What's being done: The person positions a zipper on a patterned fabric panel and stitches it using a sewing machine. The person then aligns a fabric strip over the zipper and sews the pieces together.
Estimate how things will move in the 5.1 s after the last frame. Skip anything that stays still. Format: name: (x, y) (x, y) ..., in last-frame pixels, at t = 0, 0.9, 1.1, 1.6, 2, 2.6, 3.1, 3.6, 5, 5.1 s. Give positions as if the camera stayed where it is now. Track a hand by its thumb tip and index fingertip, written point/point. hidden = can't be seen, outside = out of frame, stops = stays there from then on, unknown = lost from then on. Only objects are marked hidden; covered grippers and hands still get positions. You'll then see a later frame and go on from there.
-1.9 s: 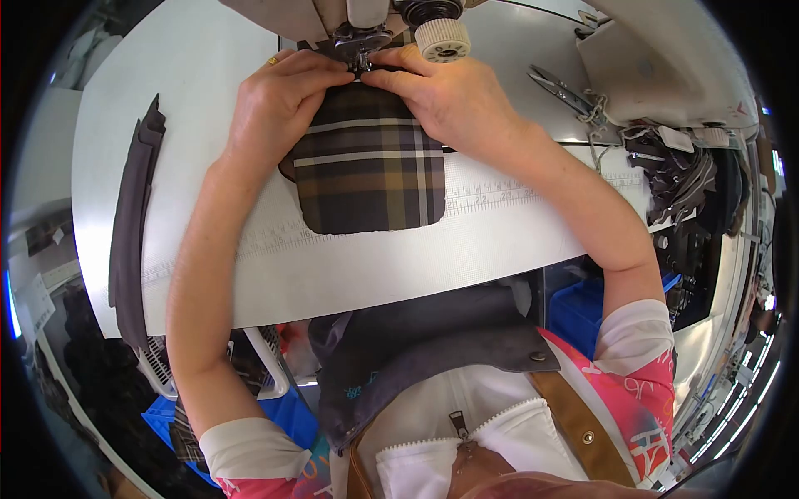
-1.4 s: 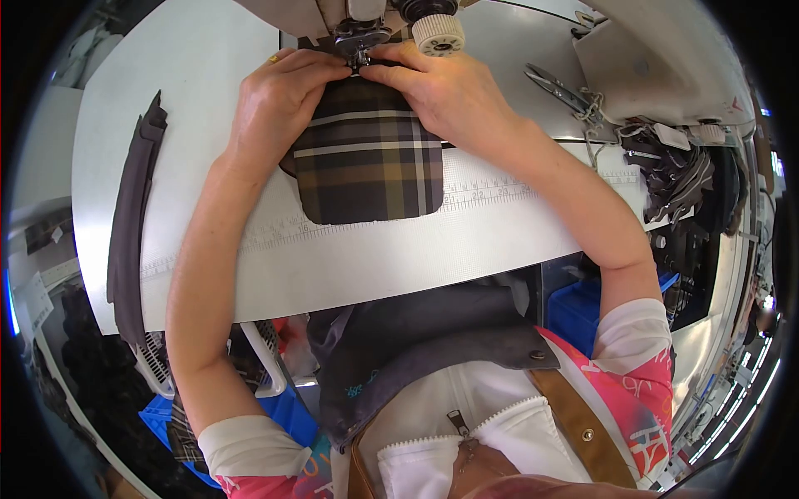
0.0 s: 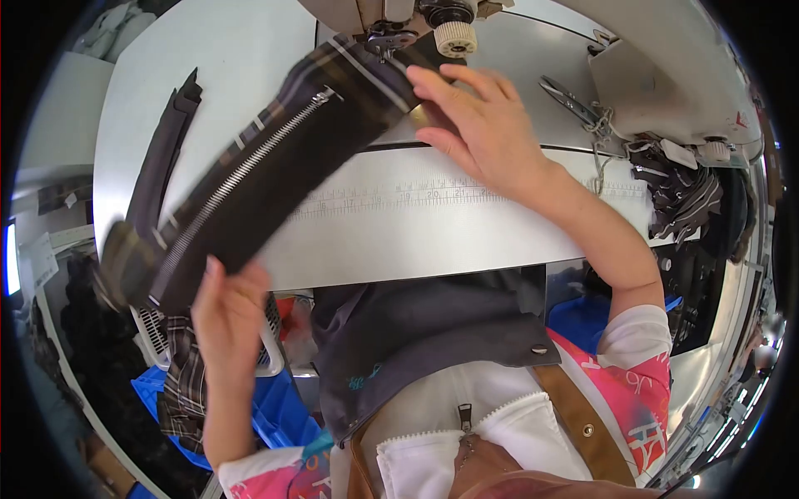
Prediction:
plaid fabric panel with zipper: (268, 168) (412, 179) (414, 179) (403, 167) (400, 165) (405, 166) (407, 166) (408, 169) (393, 154) (393, 149)
left hand: (210, 275)/(226, 235) (422, 298)/(447, 250) (364, 123)/(393, 104) (358, 90)/(365, 62) (354, 93)/(360, 70) (375, 109)/(377, 85) (377, 112)/(381, 88) (377, 203)/(383, 175) (321, 136)/(319, 121) (226, 145)/(220, 132)
right hand: (419, 134)/(416, 81) (430, 161)/(413, 150) (425, 156)/(418, 146) (416, 133)/(408, 121) (428, 123)/(408, 106) (424, 119)/(413, 101) (419, 117)/(412, 102) (406, 126)/(398, 104) (406, 132)/(392, 100) (406, 131)/(392, 101)

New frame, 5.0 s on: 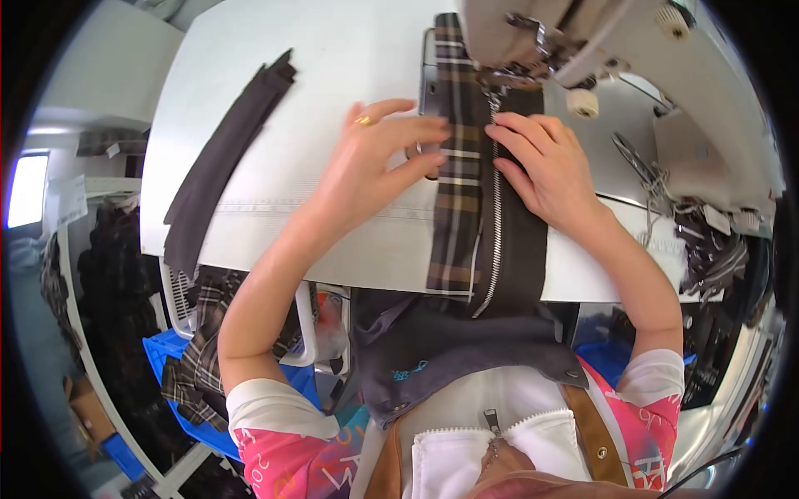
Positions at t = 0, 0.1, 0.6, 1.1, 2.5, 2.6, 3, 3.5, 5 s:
plaid fabric panel with zipper: (487, 181) (487, 176) (488, 187) (491, 200) (510, 207) stops
dark fabric strip: hidden hidden (230, 192) (390, 265) (449, 210) stops
left hand: (430, 150)/(429, 135) (324, 133)/(319, 119) (266, 150)/(264, 140) (343, 274)/(391, 248) (461, 134)/(488, 114) (461, 134)/(487, 116) (460, 147)/(495, 119) (454, 145)/(497, 122) (477, 154)/(495, 113)
right hand: (501, 163)/(496, 132) (501, 162)/(495, 132) (500, 161)/(495, 133) (496, 160)/(496, 137) (497, 165)/(506, 141) (496, 166)/(506, 142) (516, 129)/(516, 111) (515, 119)/(512, 96) (601, 167)/(628, 108)

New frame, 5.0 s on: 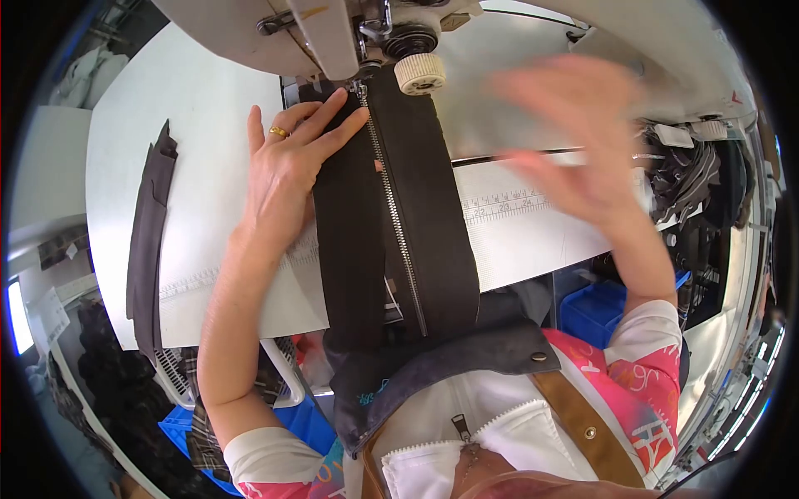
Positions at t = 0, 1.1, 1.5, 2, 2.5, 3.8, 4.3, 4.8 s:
left hand: (360, 162)/(363, 111) (361, 166)/(365, 114) (362, 169)/(366, 117) (360, 166)/(364, 114) (359, 162)/(362, 114) (342, 178)/(365, 131) (344, 172)/(365, 127) (329, 151)/(357, 102)

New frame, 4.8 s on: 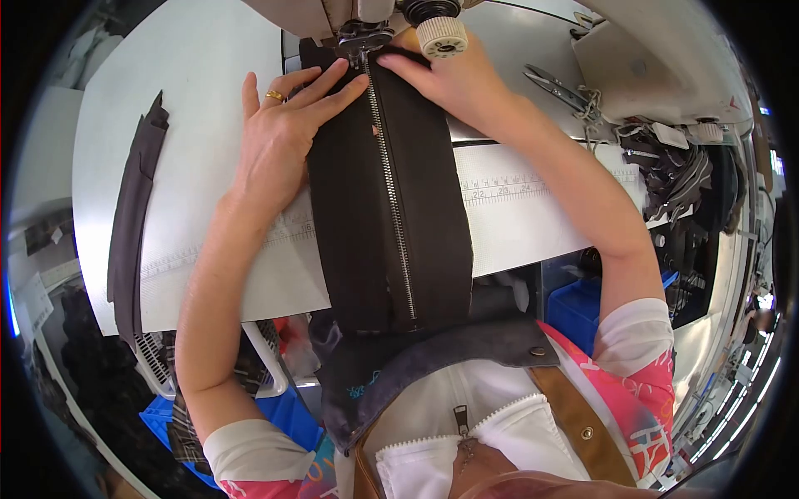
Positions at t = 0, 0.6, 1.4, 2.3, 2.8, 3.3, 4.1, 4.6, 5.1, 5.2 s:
plaid fabric panel with zipper: (402, 181) (402, 186) (405, 223) (410, 227) (412, 227) (409, 220) (399, 199) (398, 197) (397, 187) (396, 179)
dark fabric strip: (348, 197) (349, 203) (335, 213) (338, 214) (352, 232) (363, 209) (359, 203) (360, 202) (358, 192) (359, 185)
left hand: (327, 126)/(361, 77) (317, 129)/(364, 90) (335, 279)/(354, 265) (332, 280)/(381, 258) (329, 283)/(353, 252) (359, 273)/(384, 247) (355, 95)/(388, 78) (368, 135)/(365, 98) (369, 142)/(358, 93) (368, 147)/(360, 97)
right hand: (385, 63)/(382, 49) (424, 95)/(371, 68) (460, 287)/(434, 256) (440, 269)/(421, 250) (433, 299)/(410, 278) (438, 298)/(414, 274) (429, 298)/(403, 273) (433, 301)/(406, 276) (428, 286)/(406, 258) (426, 279)/(403, 243)

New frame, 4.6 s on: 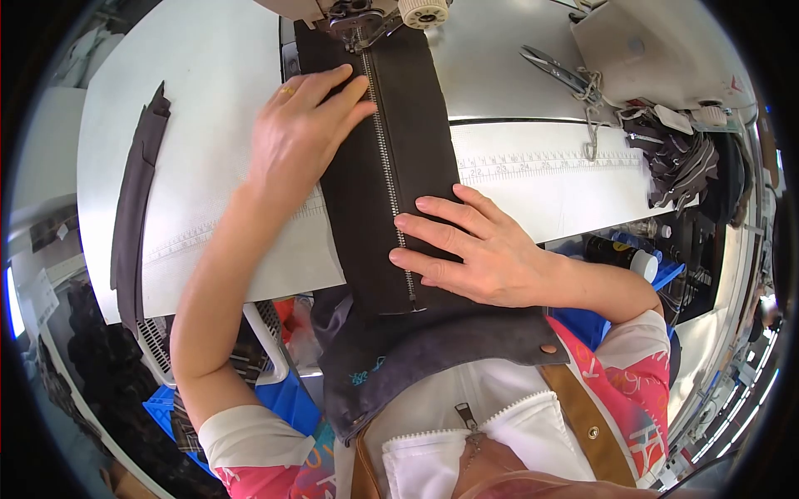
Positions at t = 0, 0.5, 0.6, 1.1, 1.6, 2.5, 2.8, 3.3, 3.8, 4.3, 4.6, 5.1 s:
plaid fabric panel with zipper: (393, 175) (393, 165) (392, 158) (387, 146) (384, 155) (383, 132) (381, 136) (381, 136) (381, 134) (378, 131) (377, 133) (313, 92)
dark fabric strip: (356, 181) (354, 171) (356, 165) (355, 141) (324, 65) (321, 48) (323, 44) (323, 43) (325, 43) (323, 41) hidden hidden
left hand: (364, 115)/(360, 79) (364, 122)/(353, 74) (364, 127)/(355, 78) (363, 125)/(357, 77) (356, 114)/(354, 74) (341, 88)/(346, 67) (342, 76)/(343, 63) (340, 63)/(339, 56) (341, 76)/(344, 67) (339, 73)/(342, 63) (340, 69)/(342, 59) (325, 61)/(336, 56)
right hand: (431, 282)/(403, 255) (426, 267)/(401, 237) (423, 258)/(398, 221) (433, 216)/(395, 199) (414, 143)/(379, 130) (383, 55)/(392, 59) (363, 70)/(373, 62) (381, 59)/(369, 54) (382, 79)/(372, 68) (387, 74)/(374, 64) (363, 70)/(368, 51) (300, 101)/(314, 91)

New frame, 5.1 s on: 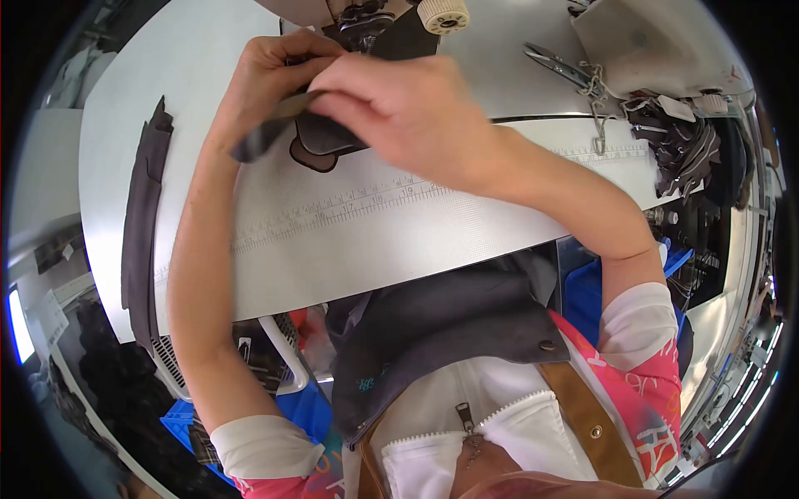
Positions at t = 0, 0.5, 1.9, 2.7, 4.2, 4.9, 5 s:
plaid fabric panel with zipper: (325, 100) (376, 135) (392, 138) (388, 125) (388, 120) (344, 162) (346, 212)
dark fabric strip: hidden hidden (329, 48) hidden (309, 58) (245, 150) (270, 202)
metal thread snips: (558, 65) (558, 65) (558, 65) (558, 65) (558, 65) (583, 73) (555, 112)
left hand: (332, 67)/(343, 62) (343, 64)/(347, 57) (335, 86)/(354, 73) (329, 71)/(350, 58) (320, 61)/(319, 50) (336, 223)/(334, 222) (353, 294)/(354, 292)
right hand: (315, 110)/(328, 99) (380, 181)/(362, 131) (426, 86)/(380, 74) (412, 68)/(373, 59) (406, 71)/(373, 58) (581, 82)/(585, 70) (540, 124)/(551, 94)

